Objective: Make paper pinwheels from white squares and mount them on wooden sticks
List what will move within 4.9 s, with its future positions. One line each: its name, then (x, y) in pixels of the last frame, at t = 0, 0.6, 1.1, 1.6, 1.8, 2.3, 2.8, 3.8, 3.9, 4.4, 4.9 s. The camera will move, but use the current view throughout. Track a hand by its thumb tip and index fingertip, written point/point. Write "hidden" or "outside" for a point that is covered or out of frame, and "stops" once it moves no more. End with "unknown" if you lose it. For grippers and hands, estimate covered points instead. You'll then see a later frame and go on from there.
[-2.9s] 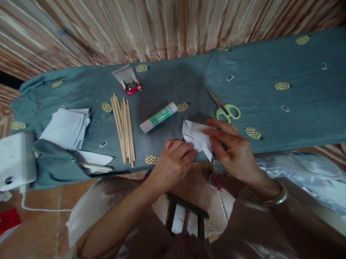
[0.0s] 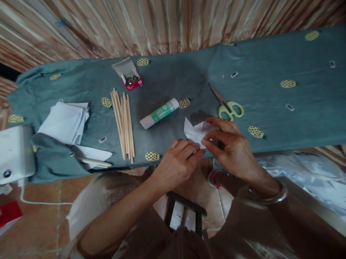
white paper pinwheel: (197, 135) (197, 134) (197, 134) (197, 134) (197, 134) (196, 134) (199, 131) (195, 130) stops
left hand: (200, 159)/(204, 153) (200, 157)/(205, 151) (201, 158)/(205, 152) (200, 157)/(204, 152) (200, 158)/(204, 152) (201, 158)/(203, 153) (201, 156)/(203, 151) (188, 137)/(192, 135) (190, 140)/(195, 136) (194, 147)/(193, 144) (193, 149)/(196, 144)
right hand: (206, 140)/(204, 144) (205, 140)/(204, 142) (204, 140)/(203, 142) (204, 140)/(203, 141) (205, 142)/(201, 140) (207, 146)/(198, 142) (214, 140)/(202, 135) (212, 136)/(207, 135) (208, 140)/(204, 140) (206, 145)/(200, 140) (203, 139)/(200, 139)

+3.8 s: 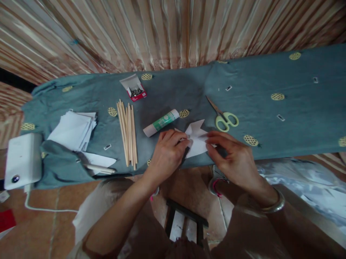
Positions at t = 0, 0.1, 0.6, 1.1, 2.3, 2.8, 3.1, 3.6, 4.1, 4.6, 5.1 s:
left hand: (188, 145)/(192, 143) (190, 148)/(194, 144) (193, 154)/(192, 152) (193, 157)/(195, 151) (194, 158)/(197, 155) stops
right hand: (210, 145)/(206, 144) (207, 148)/(203, 148) (205, 153)/(199, 148) (202, 147)/(199, 147) (199, 149)/(194, 148) (199, 149)/(196, 148) (199, 149)/(192, 147) (198, 150)/(191, 146) (199, 151)/(191, 144) (200, 151)/(191, 145) (205, 148)/(194, 141)

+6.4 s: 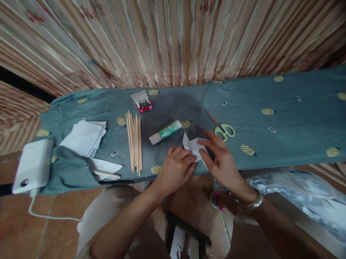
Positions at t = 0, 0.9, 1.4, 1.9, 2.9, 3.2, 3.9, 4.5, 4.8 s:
right hand: (202, 151)/(197, 143) (197, 146)/(198, 131) (195, 147)/(196, 133) (196, 148)/(196, 133) (197, 145)/(197, 131) (196, 147)/(197, 130) (200, 146)/(198, 132) (198, 148)/(196, 133) (197, 148)/(196, 132)

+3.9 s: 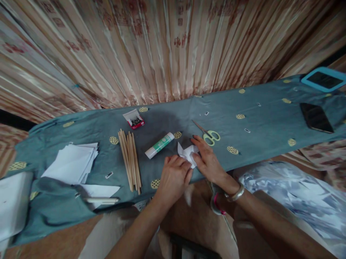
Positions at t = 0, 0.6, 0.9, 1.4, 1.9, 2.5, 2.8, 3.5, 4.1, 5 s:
left hand: (192, 169)/(191, 168) (192, 171)/(192, 169) (192, 171)/(192, 169) (191, 171)/(192, 170) (191, 171)/(191, 169) (145, 152)/(148, 152) (132, 153)/(133, 148) (133, 150)/(135, 147) (165, 152)/(167, 150) (184, 158)/(178, 142)
right hand: (194, 154)/(190, 141) (192, 156)/(188, 142) (191, 156)/(188, 141) (191, 156)/(188, 142) (195, 153)/(192, 139) (197, 152)/(195, 140) (198, 152)/(196, 141) (199, 149)/(196, 141) (195, 137)/(192, 131) (194, 148)/(188, 136)

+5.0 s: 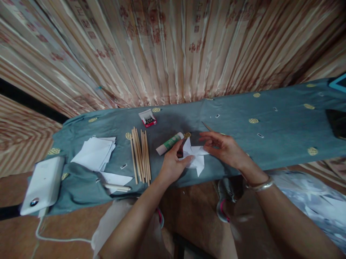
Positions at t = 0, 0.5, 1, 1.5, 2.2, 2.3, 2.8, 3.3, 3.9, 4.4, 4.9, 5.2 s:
white paper pinwheel: (194, 155) (190, 146) (187, 141) (188, 139) (191, 142) (191, 142) (192, 142) (189, 141) (192, 145) (191, 146) (189, 146) (186, 146)
left hand: (193, 157)/(188, 141) (191, 148)/(189, 146) (191, 143)/(190, 142) (191, 143)/(190, 142) (193, 147)/(193, 145) (193, 147)/(194, 146) (194, 148)/(194, 148) (191, 145)/(190, 143) (195, 148)/(191, 148) (195, 149)/(192, 148) (191, 149)/(190, 148) (187, 149)/(187, 148)
right hand: (203, 147)/(198, 136) (208, 143)/(205, 139) (202, 154)/(195, 152) (200, 150)/(196, 150) (199, 147)/(197, 148) (198, 147)/(197, 148) (198, 148)/(196, 149) (199, 148)/(196, 148) (198, 144)/(197, 139) (191, 148)/(195, 138) (190, 147)/(194, 137) (186, 147)/(190, 138)

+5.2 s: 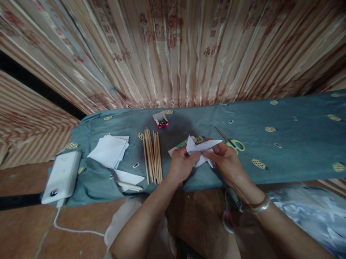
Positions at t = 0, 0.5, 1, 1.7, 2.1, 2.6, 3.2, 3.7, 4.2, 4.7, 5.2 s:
white paper pinwheel: (201, 150) (194, 146) (182, 142) (169, 142) (172, 141) (174, 142) (174, 142) (191, 143) (187, 142) (189, 144) (192, 144)
small metal thumbtack: hidden hidden hidden hidden hidden hidden (196, 146) (209, 156) (198, 160) (202, 161) (206, 162)
left hand: (203, 153)/(203, 152) (194, 147)/(192, 148) (183, 142)/(182, 143) (172, 143)/(171, 143) (174, 142)/(174, 142) (175, 142)/(175, 142) (176, 142)/(173, 141) (193, 144)/(188, 144) (192, 143)/(188, 143) (191, 144)/(188, 145) (194, 145)/(190, 146)
right hand: (202, 151)/(205, 142) (214, 137)/(212, 134) (185, 123)/(180, 124) (161, 123)/(161, 124) (160, 123)/(161, 124) (153, 124)/(152, 118) (197, 148)/(194, 150) (211, 157)/(205, 155) (200, 160)/(198, 165) (204, 162)/(201, 162) (208, 163)/(206, 163)

